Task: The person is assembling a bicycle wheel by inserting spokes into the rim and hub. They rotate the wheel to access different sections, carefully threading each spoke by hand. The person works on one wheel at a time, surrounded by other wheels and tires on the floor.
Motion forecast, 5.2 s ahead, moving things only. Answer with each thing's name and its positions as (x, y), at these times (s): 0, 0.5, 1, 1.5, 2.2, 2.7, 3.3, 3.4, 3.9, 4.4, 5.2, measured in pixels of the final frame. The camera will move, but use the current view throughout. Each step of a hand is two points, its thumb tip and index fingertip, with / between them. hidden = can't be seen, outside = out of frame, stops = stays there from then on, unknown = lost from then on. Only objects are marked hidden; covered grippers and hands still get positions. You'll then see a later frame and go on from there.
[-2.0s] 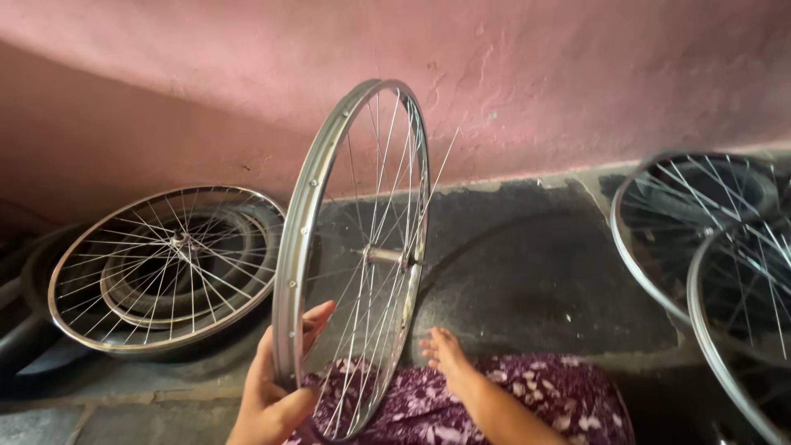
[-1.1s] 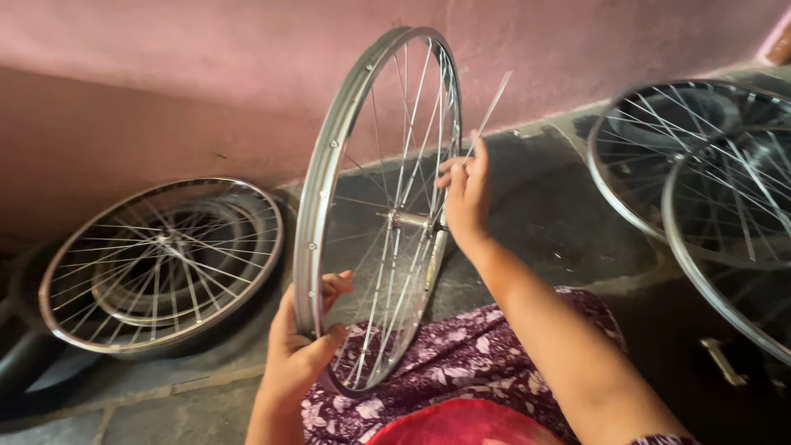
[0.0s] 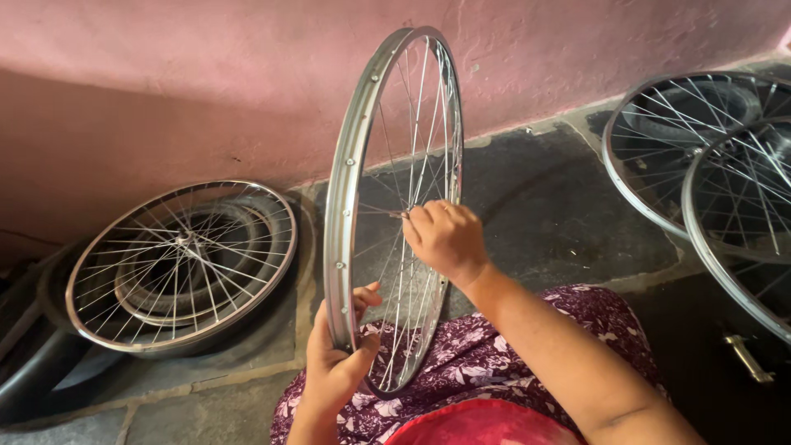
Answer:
silver spoked bicycle wheel: (405, 214) (409, 212) (409, 213) (425, 214) (390, 221) (391, 217) (389, 216) (387, 217) (399, 206) (397, 205) (395, 214)
left hand: (374, 341)/(363, 299) (372, 355)/(359, 318) (389, 373)/(357, 326) (372, 288)/(375, 249) (357, 333)/(352, 285) (350, 342)/(347, 292) (312, 348)/(313, 299) (306, 350)/(306, 300) (321, 329)/(326, 277) (325, 323)/(335, 267) (452, 295)/(437, 275)
right hand: (405, 216)/(415, 218) (394, 218)/(388, 221) (395, 225)/(391, 226) (386, 252)/(382, 245) (362, 275)/(358, 271) (465, 274)/(469, 258) (591, 283)/(590, 262) (592, 303)/(585, 281) (566, 296)/(565, 265) (591, 299)/(587, 280) (527, 332)/(520, 329)

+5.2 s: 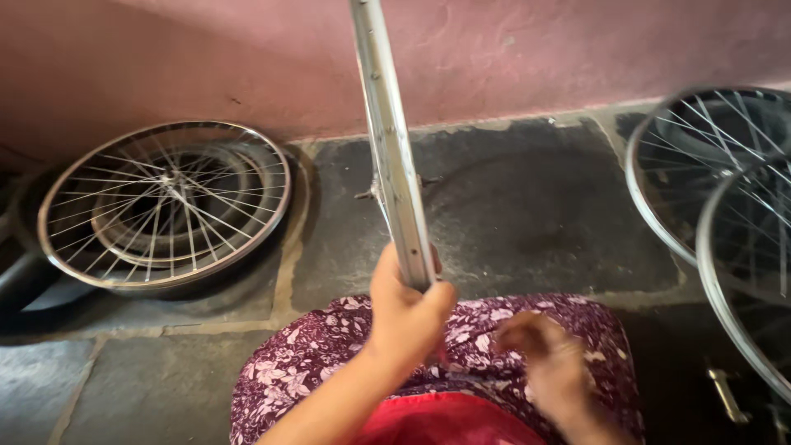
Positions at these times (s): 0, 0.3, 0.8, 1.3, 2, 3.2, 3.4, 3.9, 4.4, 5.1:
silver spoked bicycle wheel: (395, 188) (398, 192) (398, 192) (384, 197) (385, 198) (380, 195) stops
left hand: (442, 285)/(430, 262) (453, 306)/(456, 270) (448, 271)/(456, 272) (442, 277)/(447, 280) (455, 268)/(462, 266) (451, 270)/(460, 266) (445, 276)/(454, 267) (443, 279)/(456, 270) (444, 278)/(455, 275) (440, 276)/(452, 276)
right hand: (513, 332)/(506, 328) (430, 380)/(430, 372) (434, 384)/(438, 379) (459, 383)/(462, 381) (483, 284)/(481, 271) (465, 296)/(460, 281) (459, 303)/(454, 288) (454, 328)/(460, 288) (468, 357)/(490, 315) (447, 371)/(445, 322)

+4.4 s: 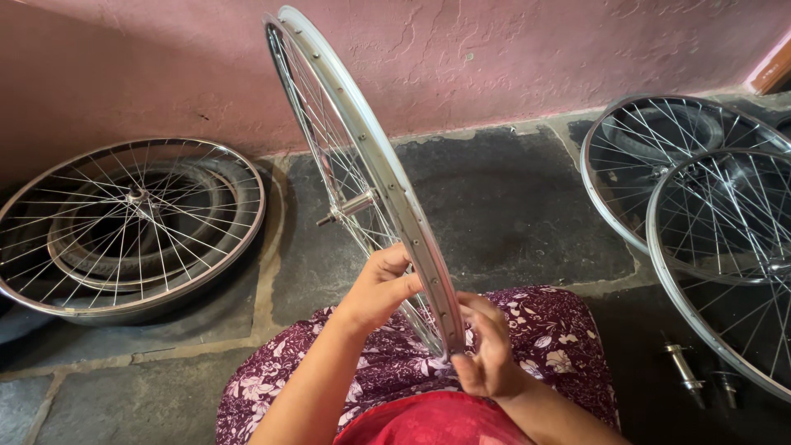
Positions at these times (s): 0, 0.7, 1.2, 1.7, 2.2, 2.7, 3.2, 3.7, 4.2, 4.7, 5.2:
silver spoked bicycle wheel: (360, 204) (356, 206) (360, 202) (362, 199) (340, 201) (377, 200) (393, 193) (396, 193) (389, 191) (405, 199) (399, 193)
left hand: (426, 276)/(436, 273) (422, 275)/(433, 275) (426, 273)/(442, 259) (396, 255)/(420, 237) (299, 307)/(279, 256) (272, 303)/(263, 252) (269, 274)/(280, 222) (284, 280)/(294, 228) (301, 284)/(304, 235) (315, 299)/(317, 250) (323, 312)/(325, 260)
right hand: (453, 351)/(471, 308) (433, 370)/(427, 323) (429, 367)/(426, 320) (419, 365)/(418, 325) (417, 366)/(409, 333) (418, 338)/(414, 314) (404, 172)/(416, 174) (411, 171)/(423, 179) (390, 205)/(376, 183) (371, 216)/(356, 197) (385, 200)/(378, 196)

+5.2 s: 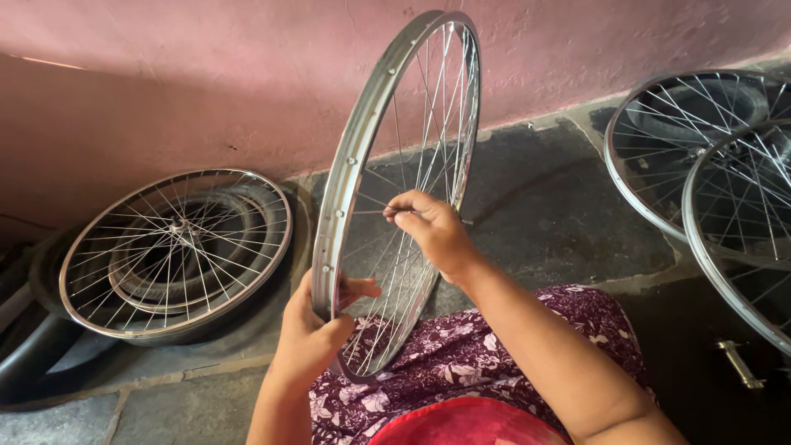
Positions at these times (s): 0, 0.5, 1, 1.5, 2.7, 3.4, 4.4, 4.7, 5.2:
silver spoked bicycle wheel: (410, 205) (407, 199) (416, 213) (423, 222) (440, 190) (429, 203) (378, 215) (394, 203) (382, 209)
left hand: (345, 324)/(345, 274) (345, 343)/(340, 303) (361, 288)/(356, 232) (314, 366)/(322, 329) (304, 256)/(311, 219) (325, 310)/(327, 274) (348, 329)/(333, 296) (380, 273)/(363, 239) (418, 246)/(396, 219)
right hand: (398, 213)/(391, 210) (406, 204)/(400, 205) (389, 239)/(382, 238) (548, 248)/(547, 232) (591, 310)/(588, 293) (608, 335)/(612, 330) (609, 314)/(611, 308) (530, 323)/(528, 320) (425, 377)/(423, 367)

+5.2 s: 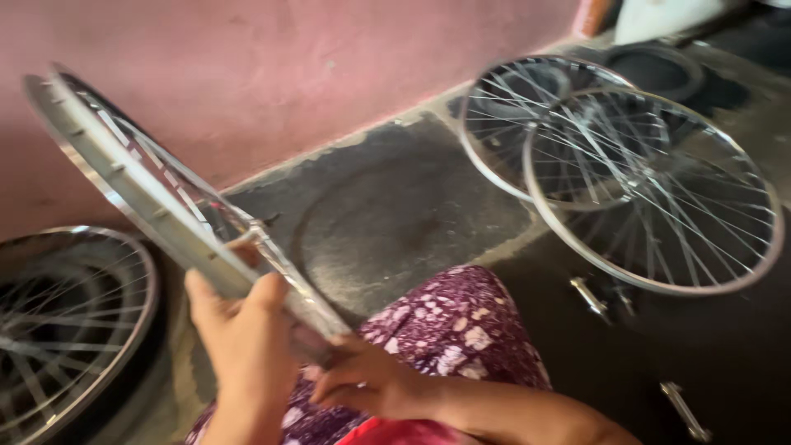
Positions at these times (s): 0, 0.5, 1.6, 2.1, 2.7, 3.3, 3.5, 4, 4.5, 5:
silver spoked bicycle wheel: (229, 245) (243, 246) (239, 244) (231, 245) (232, 243) (231, 246) (231, 246) (238, 249) (250, 243) (251, 239)
left hand: (277, 275)/(245, 252) (276, 254)/(289, 244) (290, 250)/(303, 244) (295, 239)/(305, 229) (287, 244)/(301, 236) (288, 257)/(305, 245) (287, 268)/(298, 248) (290, 269)/(304, 258) (293, 265)/(307, 258) (295, 254)/(314, 250)
right hand: (324, 409)/(317, 400) (358, 384)/(352, 376) (402, 302)/(393, 299) (298, 243)/(291, 232) (288, 256)/(270, 244) (305, 280)/(280, 260) (310, 282)/(288, 262) (381, 369)/(370, 300) (379, 374)/(364, 323) (376, 373)/(360, 322)

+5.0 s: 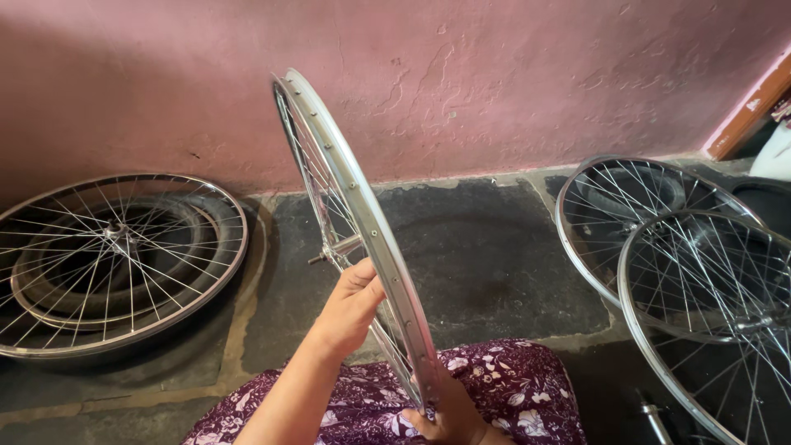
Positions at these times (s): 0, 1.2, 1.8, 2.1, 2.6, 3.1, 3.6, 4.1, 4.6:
silver spoked bicycle wheel: (351, 245) (353, 228) (358, 219) (356, 216) (349, 211) (341, 212) (340, 208) (350, 215) (344, 214)
left hand: (393, 274)/(408, 276) (238, 185)/(201, 124) (308, 85)/(310, 65) (307, 87)/(309, 68) (304, 74)/(301, 51) (280, 77)/(275, 57) (329, 85)/(322, 57) (317, 86)/(291, 52) (295, 103)/(271, 71)
right hand: (408, 414)/(411, 357) (397, 412)/(392, 381) (435, 249)/(427, 214) (451, 146)/(409, 113) (391, 261)/(387, 226) (338, 301)/(341, 265) (354, 228)/(353, 177) (377, 380)/(353, 363) (358, 380)/(374, 331)

